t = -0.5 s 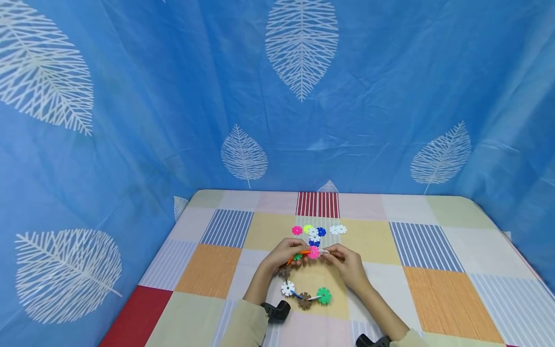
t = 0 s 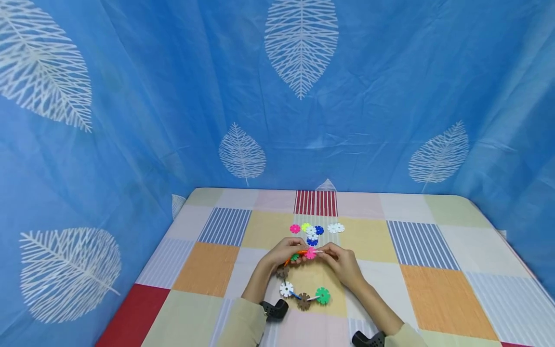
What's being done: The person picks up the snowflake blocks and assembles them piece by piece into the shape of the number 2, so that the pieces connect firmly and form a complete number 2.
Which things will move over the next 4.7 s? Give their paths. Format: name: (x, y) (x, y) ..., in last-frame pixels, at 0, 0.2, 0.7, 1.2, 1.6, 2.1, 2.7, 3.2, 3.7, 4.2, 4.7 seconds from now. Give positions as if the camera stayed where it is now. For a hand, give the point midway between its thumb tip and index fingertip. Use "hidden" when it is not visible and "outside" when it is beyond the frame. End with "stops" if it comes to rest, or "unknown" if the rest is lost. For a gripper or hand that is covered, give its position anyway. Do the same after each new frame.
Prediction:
white snowflake block: (311, 230) (311, 230) (312, 232) (318, 229) (324, 243) (323, 247) (320, 243) (318, 243) (318, 243) stops
white snowflake block: (312, 236) (312, 236) (312, 236) (312, 236) (312, 236) (312, 236) (312, 236) (316, 237) (319, 237) (332, 245) (330, 246)
right hand: (320, 255) (317, 250) (322, 226) (320, 230) (327, 242) (324, 244) (325, 237) (320, 250) (322, 247) (337, 247) (335, 248)

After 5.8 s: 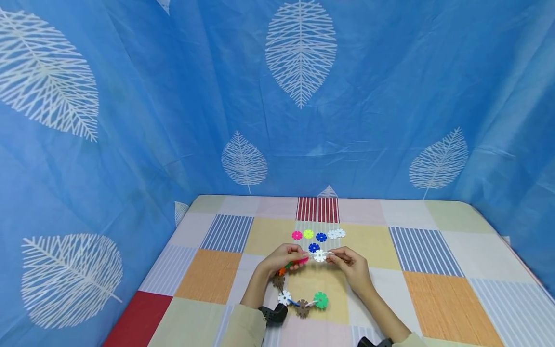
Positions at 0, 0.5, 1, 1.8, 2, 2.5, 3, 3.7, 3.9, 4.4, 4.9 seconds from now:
multicolored snowflake block chain: (279, 283) (277, 285) (282, 296) (280, 298) (280, 298) (280, 298) (276, 296) (277, 297) (277, 297) (277, 296) (278, 264)
white snowflake block: hidden hidden (305, 261) (298, 260) (298, 259) (299, 260) hidden hidden hidden hidden (308, 241)
white snowflake block: (320, 255) (317, 256) (312, 256) (305, 255) (305, 255) (306, 257) (307, 258) (308, 259) (307, 259) (307, 257) (318, 242)
white snowflake block: (328, 254) (325, 254) (319, 250) (312, 249) (311, 249) (315, 251) (315, 253) hidden hidden hidden (327, 243)
dark blue snowflake block: (314, 248) (314, 248) (314, 248) (320, 251) (320, 250) (325, 249) (324, 252) (322, 254) (322, 254) (322, 254) (334, 245)
left hand: (307, 259) (303, 264) (295, 267) (304, 258) (303, 257) (304, 258) (305, 258) (306, 259) (307, 259) (306, 257) (286, 239)
right hand: (333, 257) (330, 256) (323, 251) (315, 251) (318, 250) (328, 246) (325, 247) (323, 250) (323, 251) (323, 250) (336, 241)

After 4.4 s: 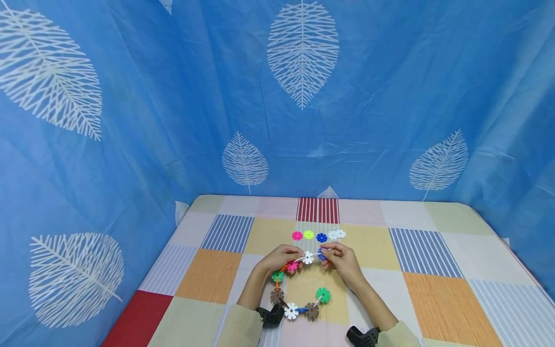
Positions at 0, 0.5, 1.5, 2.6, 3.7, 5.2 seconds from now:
multicolored snowflake block chain: (277, 296) (279, 264) (279, 249) (288, 231) (281, 234) (330, 232)
white snowflake block: hidden (309, 241) (309, 260) (301, 265) (292, 272) (327, 266)
white snowflake block: (308, 257) (319, 242) (314, 269) (301, 275) (290, 282) (322, 273)
white snowflake block: hidden (327, 243) (321, 278) (301, 286) (289, 293) (317, 280)
dark blue snowflake block: (323, 254) (334, 246) (326, 285) (300, 295) (289, 303) (311, 287)
pink snowflake block: (297, 235) (297, 235) (297, 235) hidden (296, 236) (362, 252)
yellow snowflake block: (309, 235) (309, 235) (309, 235) (309, 235) (306, 235) (377, 248)
white snowflake block: (333, 235) (333, 235) (333, 235) (333, 235) hidden (389, 250)
left hand: (306, 257) (287, 239) (288, 237) (279, 228) (272, 231) (321, 223)
right hand: (324, 251) (337, 242) (315, 260) (307, 273) (302, 231) (363, 251)

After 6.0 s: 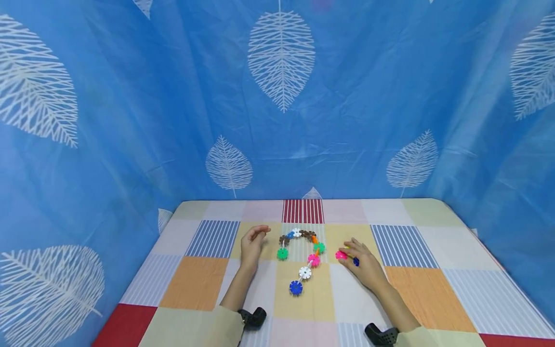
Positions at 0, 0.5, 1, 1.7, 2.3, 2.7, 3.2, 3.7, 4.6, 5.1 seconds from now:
white snowflake block: (305, 273) (305, 273) (306, 272) (312, 256) (312, 256) (308, 256) (308, 257) (308, 257) (314, 261) (313, 259)
dark blue snowflake block: (296, 287) (296, 287) (297, 286) (306, 269) stops
pink snowflake block: (341, 254) (341, 256) (340, 255) (318, 271) (314, 271) (313, 272) (312, 272) (312, 275) (317, 278) (312, 274)
left hand: (269, 231) (292, 272) (299, 284) (307, 267) stops
right hand: (342, 256) (343, 256) (340, 256) (320, 271) (316, 274) (313, 276) (312, 277) (313, 277) (317, 281) (309, 277)

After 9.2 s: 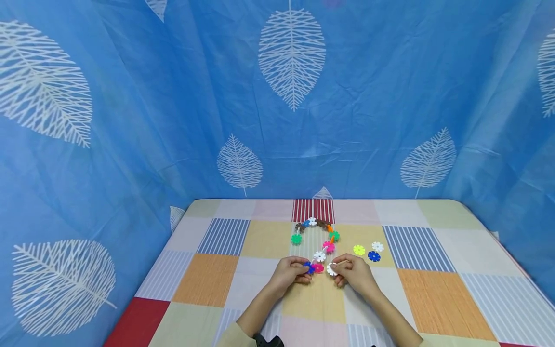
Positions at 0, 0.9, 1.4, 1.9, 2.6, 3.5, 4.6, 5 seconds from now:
yellow snowflake block: (359, 250) (359, 250) (359, 250) (357, 248) (335, 261) (332, 268) (332, 263) (332, 262)
white snowflake block: (331, 269) (327, 270) (325, 269) (326, 269) (323, 261) (323, 268) (323, 264) (323, 263)
right hand: (334, 267) (330, 269) (328, 266) (359, 251) (339, 262) (337, 272) (336, 269) (335, 266)

